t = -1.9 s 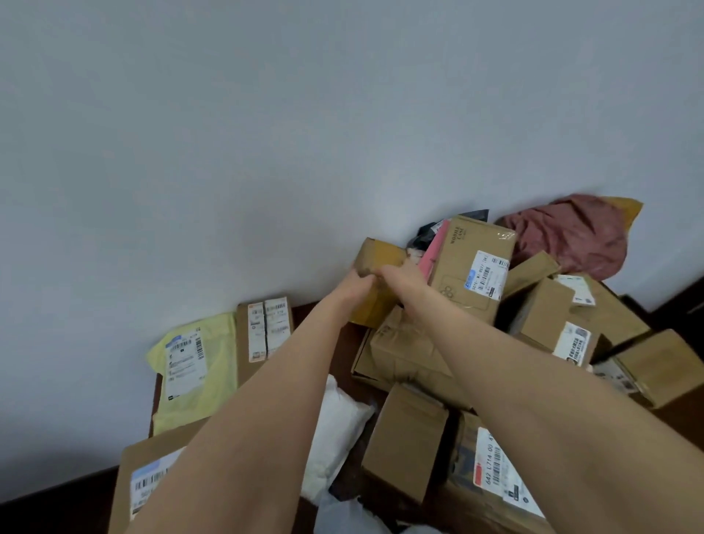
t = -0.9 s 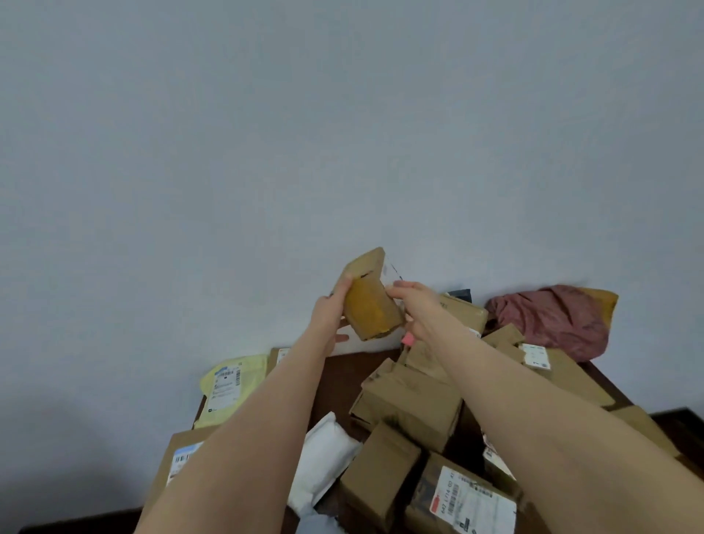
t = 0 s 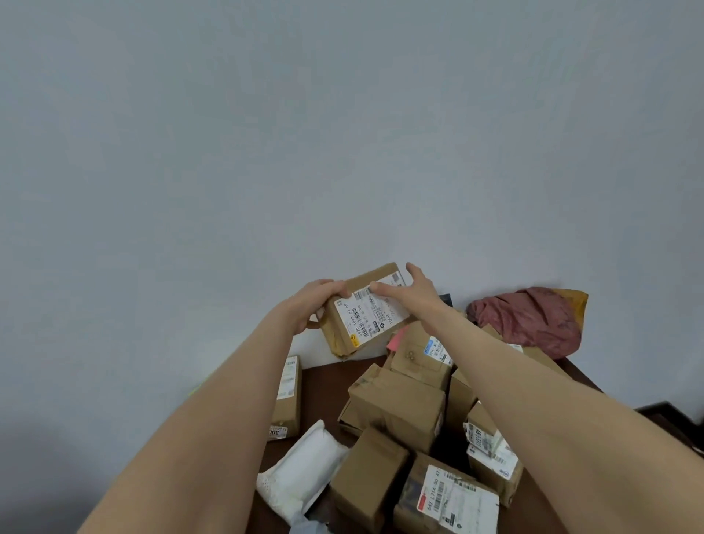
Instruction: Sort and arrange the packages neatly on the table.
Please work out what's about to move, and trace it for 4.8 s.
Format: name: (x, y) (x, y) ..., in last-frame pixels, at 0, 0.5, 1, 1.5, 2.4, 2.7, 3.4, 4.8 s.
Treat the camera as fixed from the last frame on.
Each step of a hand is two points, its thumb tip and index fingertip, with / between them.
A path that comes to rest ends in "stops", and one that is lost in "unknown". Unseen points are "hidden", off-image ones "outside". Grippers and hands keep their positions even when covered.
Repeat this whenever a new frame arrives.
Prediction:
small box with yellow tape and 1006 sticker: (366, 310) (346, 316) (335, 301) (324, 324) (323, 365) (326, 377) stops
narrow box with split white label: (287, 396) (287, 396) (287, 396) (287, 396) (277, 387) stops
large box with blue-cornered label: (171, 467) (171, 467) (171, 467) (171, 467) (171, 467) (171, 467) (171, 467) (194, 507)
left hand: (349, 297)/(351, 297) (329, 277)/(318, 269) (332, 302)/(319, 300) (307, 325)/(307, 318) (283, 396)/(280, 380) (277, 398)/(281, 385) (293, 421)/(293, 422) (187, 441)/(179, 447)
right hand: (367, 286)/(405, 266) (358, 296)/(361, 310) (347, 301)/(346, 311) (322, 324)/(329, 335) (306, 355)/(328, 362) (333, 368)/(332, 367) (315, 395)/(318, 393) (210, 450)/(231, 449)

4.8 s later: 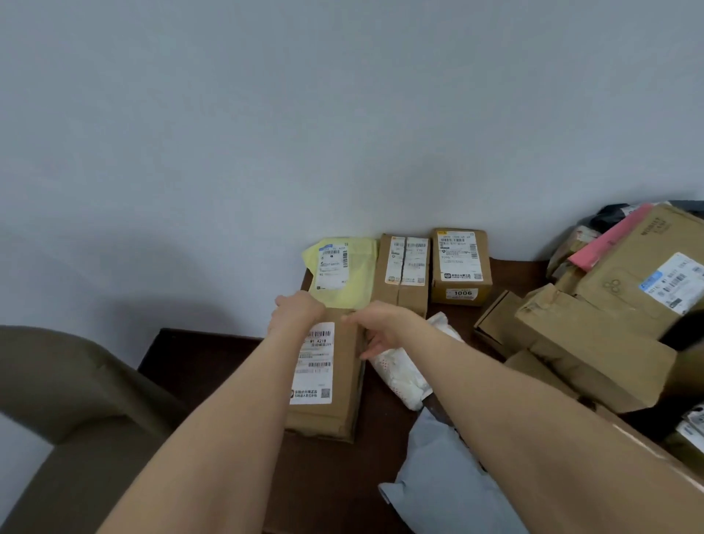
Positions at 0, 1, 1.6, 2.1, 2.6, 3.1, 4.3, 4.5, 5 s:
small box with yellow tape and 1006 sticker: (461, 265) (461, 265) (461, 265) (461, 265) (461, 265) (461, 265) (435, 263) (436, 274) (436, 274)
narrow box with split white label: (403, 273) (403, 273) (403, 273) (403, 273) (397, 275) (388, 274) (374, 265) (381, 294) (381, 294)
large box with blue-cornered label: (321, 372) (311, 380) (311, 380) (296, 369) (299, 451) stops
yellow plastic mailer: (341, 270) (329, 269) (310, 266) (312, 270) (310, 272) stops
white padded mailer: (409, 369) (409, 369) (409, 369) (409, 369) (409, 369) (409, 369) (409, 369) (418, 358) (430, 338)
left hand: (313, 307)/(302, 308) (320, 284)/(324, 288) (306, 274)/(306, 270) (294, 304)/(295, 317) (302, 282)/(297, 283) (377, 285)/(372, 284) (394, 291)/(393, 296) (413, 339)/(402, 323) (424, 351)/(413, 331)
right hand: (340, 326)/(356, 327) (342, 272)/(358, 260) (329, 269)/(350, 258) (341, 322)/(355, 325) (373, 291)/(378, 291) (403, 285)/(422, 281) (445, 289)/(470, 284) (439, 321)/(467, 322) (444, 329)/(444, 342)

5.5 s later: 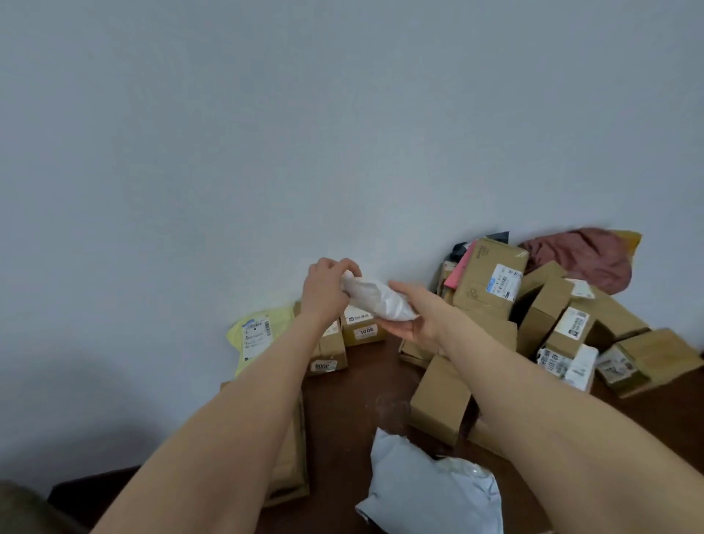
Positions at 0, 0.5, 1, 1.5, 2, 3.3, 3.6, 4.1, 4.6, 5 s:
white padded mailer: (378, 297) (388, 262) (384, 270) (398, 267) (405, 248) (375, 335) (350, 386) (325, 398) (345, 398) (345, 398)
crumpled medium cardboard box: (489, 330) (489, 330) (489, 330) (489, 330) (489, 330) (489, 330) (489, 330) (489, 330) (489, 330) (458, 331)
left hand: (338, 290)/(356, 276) (355, 244)/(354, 244) (379, 271)/(375, 264) (373, 260)/(336, 243) (351, 248)/(346, 248) (360, 337)/(359, 331) (332, 375)/(335, 374) (329, 381)/(320, 381) (363, 345)/(355, 343) (438, 311)/(405, 312)
right hand: (388, 282)/(381, 301) (388, 287)/(386, 267) (392, 287)/(390, 274) (412, 261)/(419, 257) (411, 274)/(416, 275) (370, 343)/(370, 329) (351, 395)/(355, 389) (340, 395)/(345, 394) (377, 337)/(379, 330) (483, 320)/(499, 307)

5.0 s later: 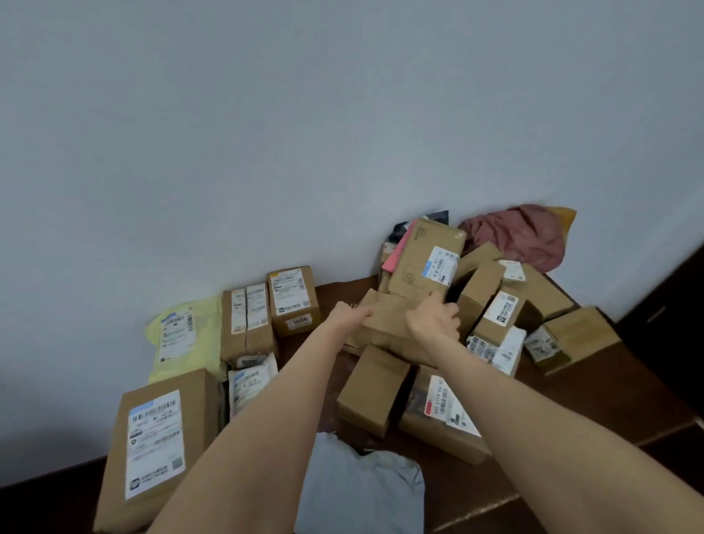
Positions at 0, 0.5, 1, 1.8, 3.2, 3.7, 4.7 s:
crumpled medium cardboard box: (394, 325) (409, 320) (375, 286) (366, 246) (353, 291) (317, 344) (309, 352)
left hand: (372, 306)/(341, 306) (386, 294)/(353, 299) (337, 251)/(318, 265) (326, 236)/(306, 246) (320, 293)/(309, 294) (307, 345)/(294, 354) (292, 356)/(280, 342)
right hand: (418, 313)/(435, 299) (425, 311)/(446, 309) (390, 256)/(398, 274) (408, 261)/(408, 241) (339, 296)/(340, 282) (329, 345)/(328, 346) (325, 355)/(327, 339)

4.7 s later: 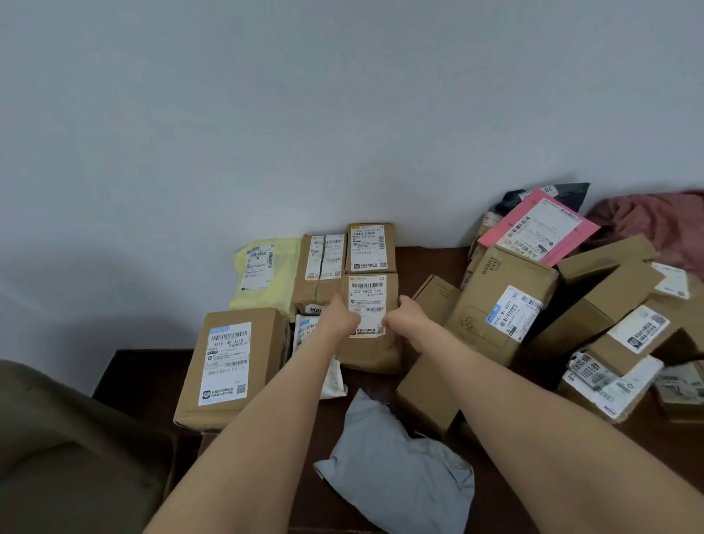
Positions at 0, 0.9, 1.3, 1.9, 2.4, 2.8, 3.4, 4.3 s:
small oblong box with red-cornered label: (429, 394) (429, 394) (437, 383) (441, 297) (469, 227) (537, 191) (530, 175) (469, 225)
left hand: (353, 316)/(344, 298) (480, 324)/(468, 322) (450, 351)/(432, 339) (484, 275)/(434, 252) (495, 216)/(422, 174) (528, 210)/(523, 143) (468, 157)/(440, 136) (469, 251)/(456, 190)
right hand: (387, 323)/(392, 307) (498, 318)/(508, 321) (466, 348)/(475, 348) (488, 273)/(487, 272) (525, 199)/(510, 200) (567, 141)/(515, 180) (553, 173)/(545, 189) (462, 236)/(463, 222)

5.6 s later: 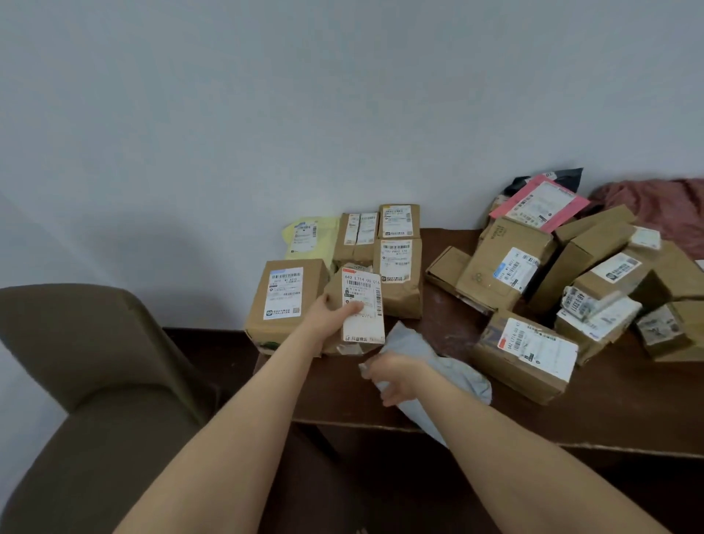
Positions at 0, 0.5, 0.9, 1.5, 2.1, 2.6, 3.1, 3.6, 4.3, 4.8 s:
small oblong box with red-cornered label: (355, 309) (347, 347) (337, 353) (344, 361) stops
grey plastic mailer: (431, 378) (427, 369) (427, 369) (427, 369) (462, 383) (516, 294) (583, 192) (609, 189) (598, 214) (586, 194)
left hand: (359, 306)/(332, 299) (342, 334)/(339, 342) (329, 337)/(327, 339) (352, 309)/(348, 307) (441, 357)/(414, 352) (471, 237)/(476, 258) (492, 173)/(440, 163) (508, 189)/(501, 183) (483, 153)/(438, 93) (502, 209)/(475, 206)
right hand: (362, 375)/(371, 367) (364, 342)/(363, 344) (355, 349)/(353, 349) (387, 330)/(386, 325) (453, 357)/(462, 359) (462, 247)/(456, 264) (535, 169)/(530, 177) (572, 169)/(562, 179) (535, 218)/(545, 212) (532, 211)/(527, 208)

